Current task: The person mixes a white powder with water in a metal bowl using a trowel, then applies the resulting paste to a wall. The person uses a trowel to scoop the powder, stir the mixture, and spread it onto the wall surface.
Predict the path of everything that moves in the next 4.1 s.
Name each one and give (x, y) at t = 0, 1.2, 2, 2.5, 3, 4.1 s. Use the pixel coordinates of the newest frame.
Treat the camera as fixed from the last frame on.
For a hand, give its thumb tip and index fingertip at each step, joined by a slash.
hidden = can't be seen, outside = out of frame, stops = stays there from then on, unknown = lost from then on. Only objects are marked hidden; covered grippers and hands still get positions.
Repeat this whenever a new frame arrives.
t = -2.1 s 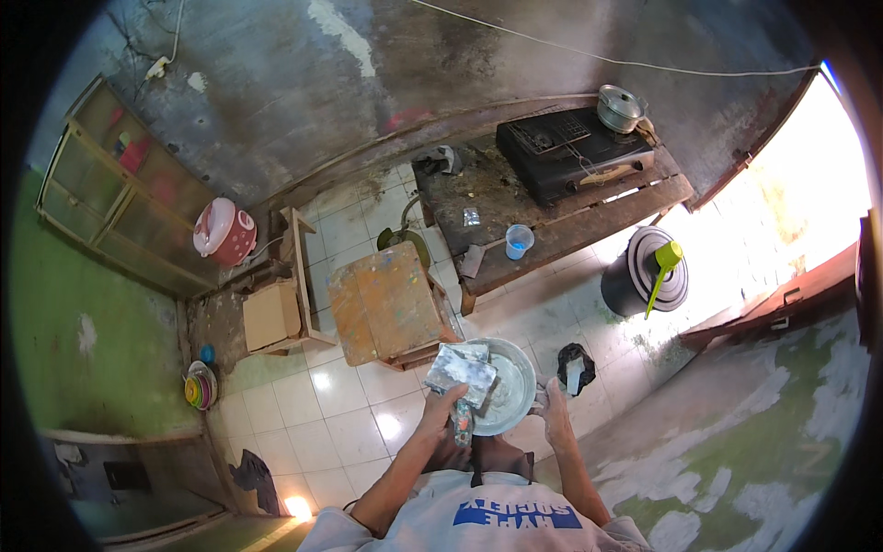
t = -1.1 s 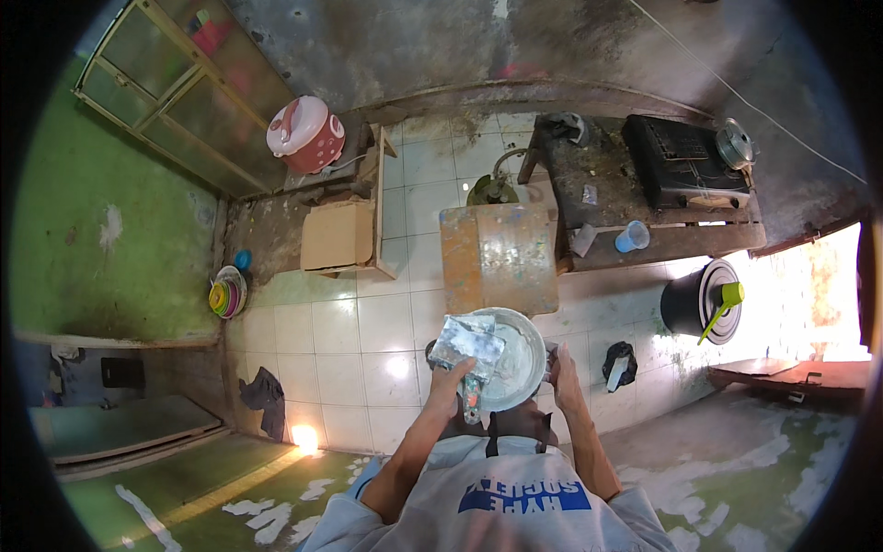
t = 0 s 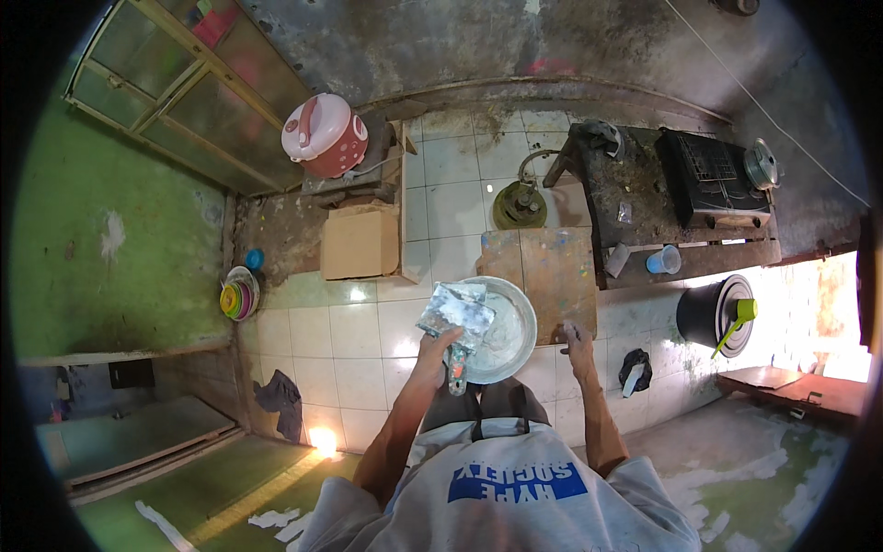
metal bowl of white paste: (490, 328) (532, 302) (544, 302) (544, 302) (528, 254) (476, 28)
paint-splattered wooden stool: (539, 284) (533, 292) (538, 291) (531, 293) (508, 243) (461, 58)
putty knife with green handle: (457, 334) (506, 297) (524, 298) (524, 298) (499, 250) (446, 27)
flat rectangular metal scraper: (459, 309) (514, 281) (531, 282) (531, 282) (510, 221) (456, 10)
left hand: (458, 330)/(457, 315) (512, 297)/(507, 284) (497, 289)/(492, 285) (471, 291)/(480, 290) (424, 237)/(440, 236) (381, 50)/(395, 46)
right hand: (565, 325)/(561, 323) (582, 282)/(577, 285) (587, 278)/(580, 283) (586, 278)/(571, 291) (600, 230)/(571, 239) (536, 14)/(528, 31)

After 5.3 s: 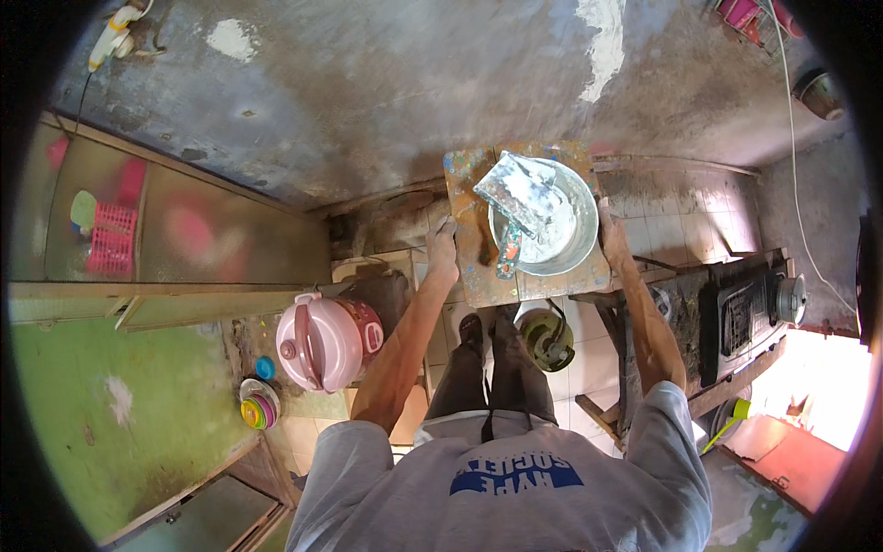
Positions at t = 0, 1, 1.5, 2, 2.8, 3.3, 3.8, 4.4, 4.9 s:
metal bowl of white paste: (545, 217) (540, 210) (532, 203) stops
paint-splattered wooden stool: (527, 225) (533, 195) (533, 182) stops
putty knife with green handle: (516, 215) (515, 218) (507, 222) (509, 232) (469, 201) (451, 181) (441, 172) (446, 170) (459, 160)
flat rectangular metal scraper: (520, 188) (518, 200) (516, 204) (521, 209) (594, 158) outside outside outside (632, 2)
left hand: (452, 221)/(460, 215) (467, 225)/(461, 227) (498, 205)/(482, 200) (508, 251)/(480, 244) (474, 247)/(469, 243) (454, 233)/(449, 236) (446, 224)/(442, 226) (450, 222)/(447, 224) (455, 209)/(449, 210)
right hand: (604, 201)/(586, 213) (587, 192)/(583, 206) (531, 223)/(536, 229) (537, 222)/(543, 225) (603, 160)/(593, 155) outside outside outside (654, 28)/(653, 4)

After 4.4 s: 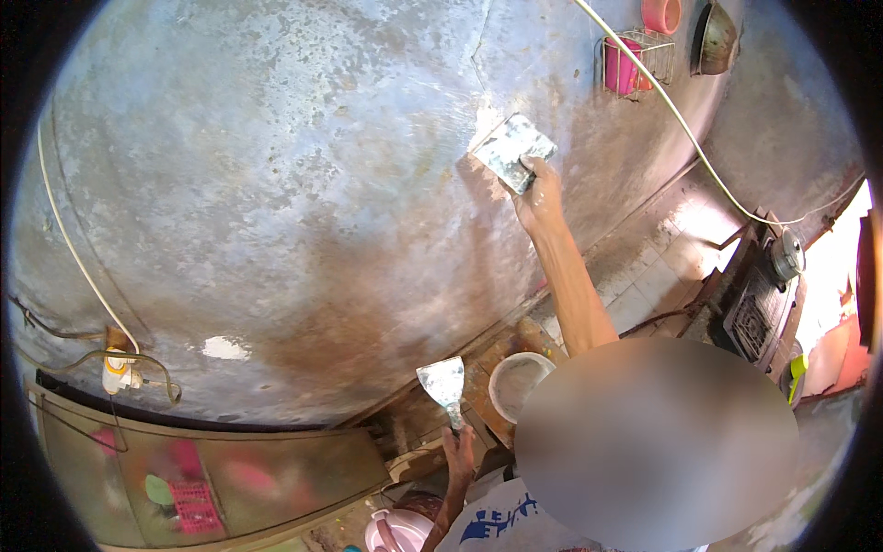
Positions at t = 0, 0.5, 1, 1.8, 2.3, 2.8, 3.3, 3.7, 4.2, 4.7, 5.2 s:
putty knife with green handle: (446, 388) (452, 377) (452, 392) (457, 402) (458, 394) (457, 390) (473, 353) (482, 317) (483, 322) (494, 321) (480, 318)
flat rectangular metal scraper: (515, 150) (523, 183) (535, 157) (499, 93) (528, 101) (515, 88) (514, 134) (519, 275) (542, 219) (519, 225) (514, 270)
left hand: (468, 428)/(466, 429) (467, 419)/(463, 420) (480, 427)/(477, 430) (492, 433)/(487, 433) (490, 429)/(488, 430) (488, 425)/(482, 423) (490, 392)/(485, 383) (492, 364)/(492, 355) (492, 374)/(486, 363) (498, 380)/(487, 364) (491, 373)/(475, 358)
right hand: (522, 156)/(519, 145) (553, 208)/(542, 169) (553, 156)/(553, 148) (503, 91)/(519, 83) (521, 104)/(543, 92) (512, 85)/(535, 77) (527, 132)/(523, 116) (538, 275)/(539, 266) (545, 219)/(536, 196) (528, 224)/(527, 213) (537, 265)/(530, 253)

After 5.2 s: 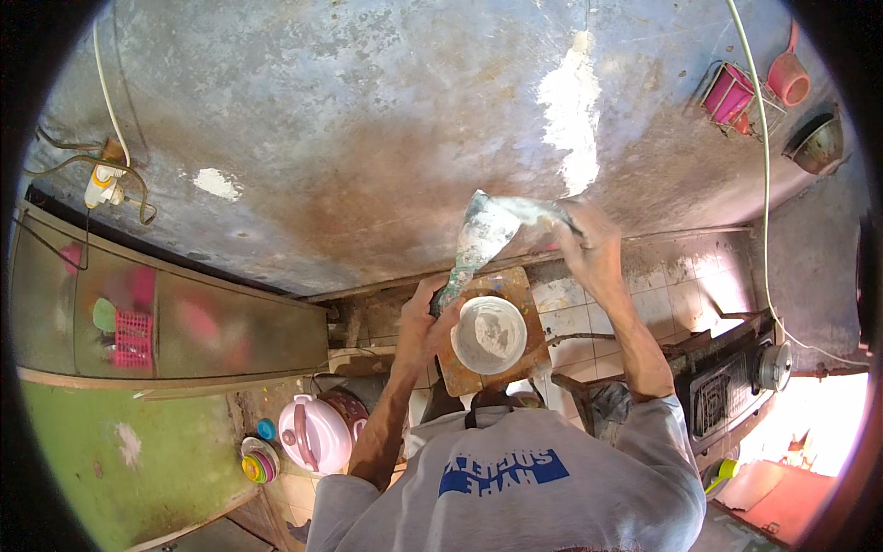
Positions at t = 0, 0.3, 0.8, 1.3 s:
putty knife with green handle: (479, 244) (463, 260) (452, 293) (458, 290)
flat rectangular metal scraper: (535, 213) (600, 152) (603, 74) (595, 73)
left hand: (464, 304)/(456, 282) (454, 312)/(446, 291) (442, 339)/(436, 325) (446, 338)/(441, 325)
right hand: (561, 220)/(559, 205) (606, 154)/(607, 142) (608, 70)/(615, 64) (598, 75)/(614, 63)

